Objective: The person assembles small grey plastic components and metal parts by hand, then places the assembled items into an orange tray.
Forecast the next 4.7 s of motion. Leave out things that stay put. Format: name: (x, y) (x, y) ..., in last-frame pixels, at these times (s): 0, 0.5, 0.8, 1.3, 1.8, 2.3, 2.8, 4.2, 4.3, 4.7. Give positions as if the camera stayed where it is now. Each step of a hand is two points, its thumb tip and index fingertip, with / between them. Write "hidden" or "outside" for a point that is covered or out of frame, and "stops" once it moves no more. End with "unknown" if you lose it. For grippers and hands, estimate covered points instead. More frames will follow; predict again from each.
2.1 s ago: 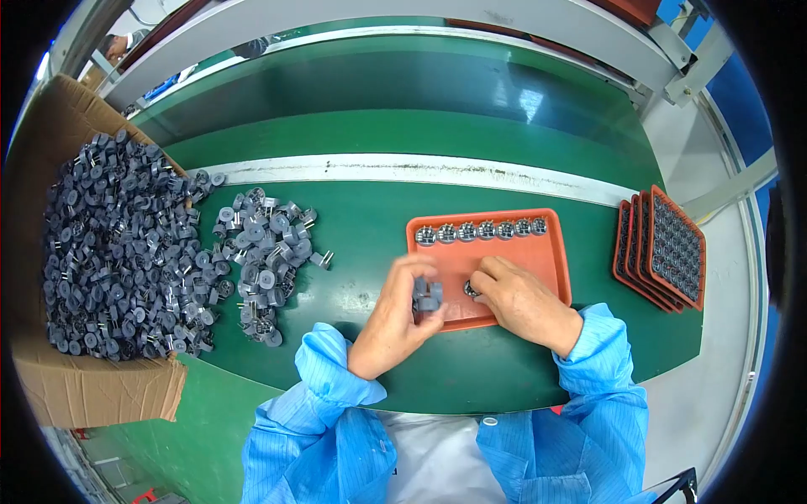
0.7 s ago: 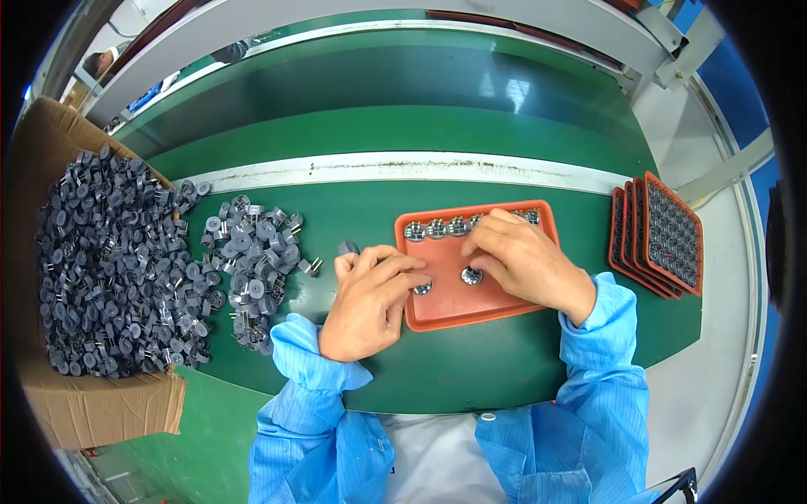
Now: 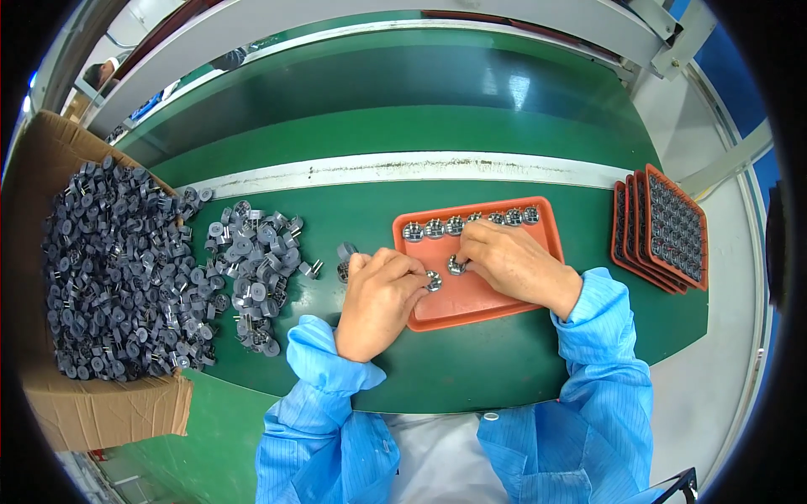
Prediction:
grey round plug component: (432, 281) (419, 259) (417, 250) stops
grey round plug component: (456, 265) (439, 254) (438, 248) stops
grey round plug component: hidden hidden hidden hidden (416, 289) (440, 293) (462, 269) (459, 244) stops
handful of grey plug components: (345, 260) (345, 260) (345, 260) (345, 260) (388, 297) (401, 294) (372, 262) hidden hidden hidden
left hand: (423, 290)/(426, 282) (418, 274)/(415, 268) (416, 268)/(415, 260) (368, 275)/(346, 241) (409, 303)/(401, 271) (415, 290)/(428, 269) (367, 261)/(378, 239) (425, 297)/(415, 256) (427, 299)/(421, 262) (431, 303)/(425, 265)
right hand: (468, 266)/(467, 258) (449, 266)/(452, 258) (454, 262)/(452, 255) (452, 261)/(454, 254) (428, 300)/(423, 272) (447, 302)/(433, 288) (473, 283)/(473, 272) (492, 234)/(495, 231) (494, 234)/(497, 232) (483, 238)/(486, 224)

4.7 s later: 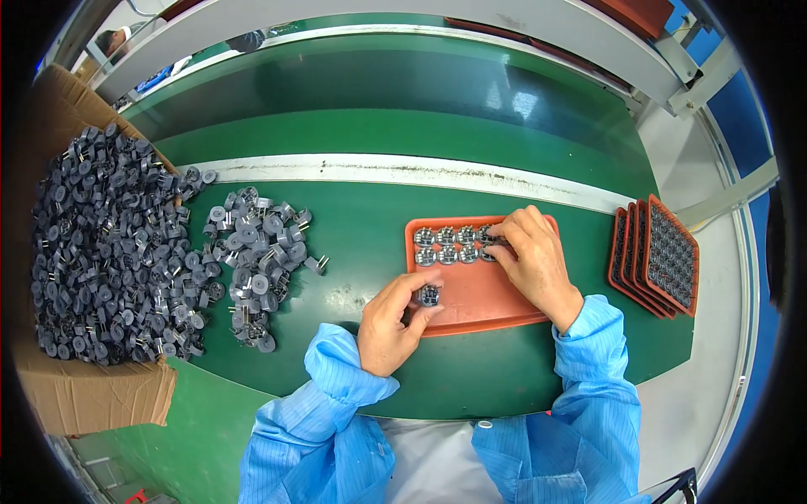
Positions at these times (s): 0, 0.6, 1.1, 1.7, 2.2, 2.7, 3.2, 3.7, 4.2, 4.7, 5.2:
grey round plug component: (427, 296) (523, 260) (512, 250) hidden hidden hidden hidden (507, 252) stops
handful of grey plug components: hidden hidden (254, 330) (262, 308) (232, 304) (251, 303) (259, 313) (423, 333) (440, 313) (454, 310) (477, 326)
left hand: (435, 310)/(434, 271) (346, 285)/(328, 246) (292, 327)/(223, 317) (272, 309)/(248, 286) (247, 301)/(228, 291) (261, 296)/(257, 283) (245, 288)/(260, 271) (436, 333)/(445, 315) (441, 274)/(458, 280) (474, 319)/(462, 264) (465, 330)/(486, 289)
right hand: (490, 250)/(494, 237) (526, 251)/(528, 245) (518, 243)/(521, 236) (504, 252)/(504, 242) (502, 252)/(502, 244) (494, 259)/(494, 248) (493, 261)/(492, 251) (446, 354)/(437, 326) (529, 251)/(535, 246) (523, 247)/(528, 238) (476, 316)/(474, 308)

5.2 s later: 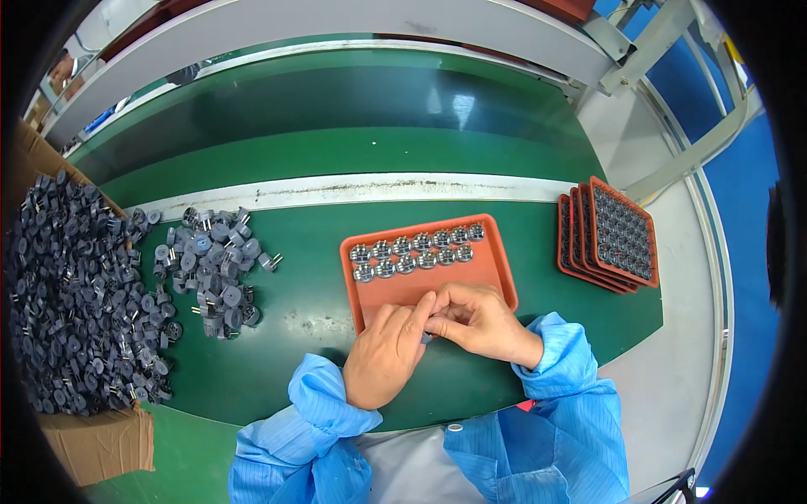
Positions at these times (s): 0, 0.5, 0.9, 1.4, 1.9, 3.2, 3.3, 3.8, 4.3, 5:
grey round plug component: hidden (454, 293) (489, 247) (484, 248) stops
grey round plug component: hidden hidden (426, 323) (417, 319) (384, 298) (367, 291) stops
grey round plug component: hidden hidden hidden hidden hidden (393, 325) (385, 316) (372, 309) stops
grey round plug component: hidden hidden hidden hidden hidden hidden (351, 336) (366, 350) (396, 320) (397, 326)
handful of grey plug components: (426, 334) (406, 337) (404, 338) (391, 326) (326, 330) (359, 342) hidden hidden hidden hidden
left hand: (416, 339)/(428, 297) (429, 336)/(424, 305) (430, 337)/(427, 313) (424, 331)/(409, 311) (352, 341)/(324, 310) (360, 346)/(359, 321) (359, 342)/(348, 318) (367, 354)/(355, 335) (326, 349)/(302, 334) (234, 321)/(214, 305)
right hand: (424, 324)/(421, 317) (465, 288)/(467, 282) (496, 238)/(494, 237) (457, 284)/(465, 264) (390, 287)/(384, 281) (395, 321)/(390, 313) (389, 313)/(387, 305) (375, 350)/(377, 336) (413, 321)/(410, 316) (403, 322)/(403, 315)

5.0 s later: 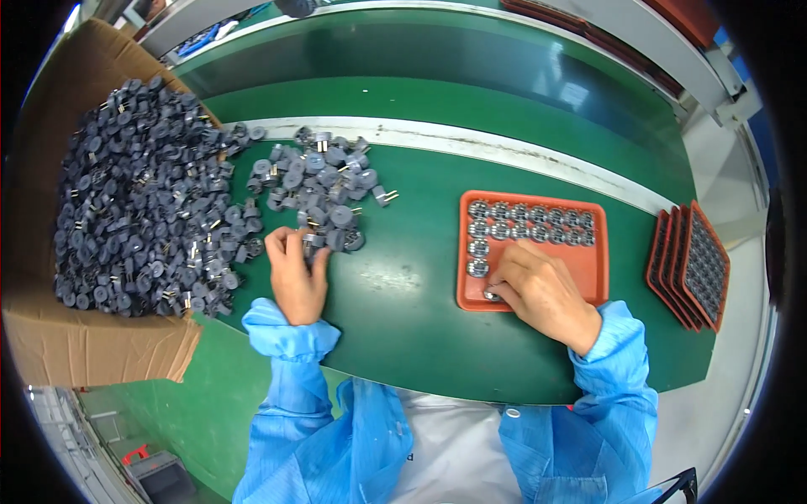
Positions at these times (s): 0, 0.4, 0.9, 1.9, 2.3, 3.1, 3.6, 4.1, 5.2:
grey round plug component: (493, 292) (475, 290) stops
grey round plug component: hidden hidden hidden hidden hidden hidden hidden (487, 298) (497, 269)
grey round plug component: hidden hidden hidden hidden hidden hidden hidden (469, 297) (542, 395)
handful of grey plug components: (310, 243) (308, 248) (295, 245) (323, 231) (451, 316) (450, 300) (449, 290) hidden hidden
left hand: (323, 251)/(307, 229) (314, 251)/(303, 238) (304, 243)/(300, 224) (344, 237)/(321, 212) (467, 322)/(463, 291) (451, 291)/(474, 266) (457, 302)/(458, 264) (457, 305)/(466, 289) (517, 410)/(526, 400)
right hand: (499, 290)/(502, 283) (482, 287)/(493, 282) (481, 284)/(488, 272) (482, 282)/(486, 268) (479, 325)/(466, 297) (506, 251)/(512, 247) (479, 310)/(492, 284) (486, 298)/(487, 278) (502, 268)/(497, 254)

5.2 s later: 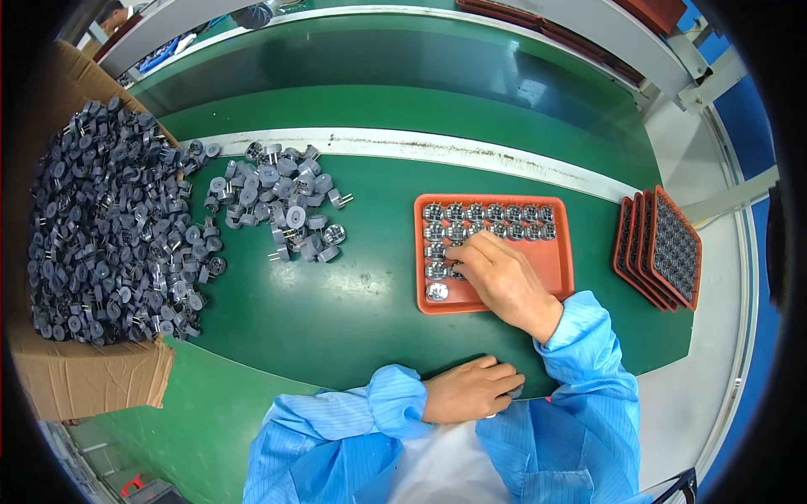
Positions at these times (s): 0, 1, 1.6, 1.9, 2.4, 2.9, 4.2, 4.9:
grey round plug component: (436, 291) (436, 291) (437, 293) (437, 292) (404, 299) stops
grey round plug component: (514, 391) (428, 318) (458, 293) (458, 291) (432, 264) stops
handful of grey plug components: hidden hidden hidden hidden (291, 222) (290, 221) (274, 209) (262, 208)
orange plastic tray: (493, 253) (493, 253) (493, 253) (493, 253) (498, 247) (480, 244) (466, 226) (466, 226)
left hand: (494, 406)/(502, 396) (439, 328)/(419, 322) (435, 310)/(432, 300) (442, 303)/(433, 298) (316, 234)/(298, 204) (301, 224)/(290, 202) (267, 200)/(263, 191) (237, 196)/(247, 195)
right hand: (461, 269)/(455, 255) (441, 331)/(446, 321) (469, 293)/(472, 283) (472, 288)/(471, 275) (560, 216)/(563, 192) (549, 219)/(549, 188) (512, 199)/(516, 174) (311, 240)/(296, 202)

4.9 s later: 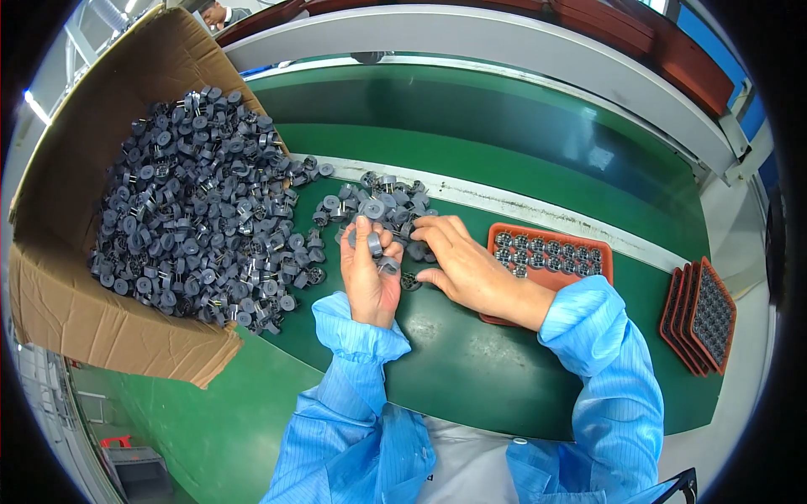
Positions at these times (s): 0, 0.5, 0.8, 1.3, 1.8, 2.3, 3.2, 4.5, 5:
grey round plug component: (410, 281) (487, 308) (540, 280) stops
grey round plug component: hidden hidden hidden hidden (549, 300) (553, 302) (536, 291) stops
grey round plug component: hidden hidden hidden hidden hidden (486, 282) (517, 313) (534, 307) (534, 307)
handful of grey plug components: (375, 233) (445, 260) (458, 271) (496, 298) (493, 303) (473, 302) (494, 324) (475, 364) (453, 356)
left hand: (355, 217)/(361, 219) (437, 250)/(438, 243) (440, 254)/(458, 249) (506, 302)/(491, 274) (508, 303)/(502, 279) (470, 277)/(489, 270) (507, 303)/(521, 310) (497, 368)/(491, 357) (436, 330)/(466, 350)
right hand: (417, 271)/(414, 235) (497, 305)/(498, 297) (548, 274)/(550, 268) (533, 291)/(539, 267) (544, 306)/(543, 289) (563, 292)/(567, 290) (537, 309)/(544, 288) (527, 395)/(527, 382) (473, 418)/(457, 399)

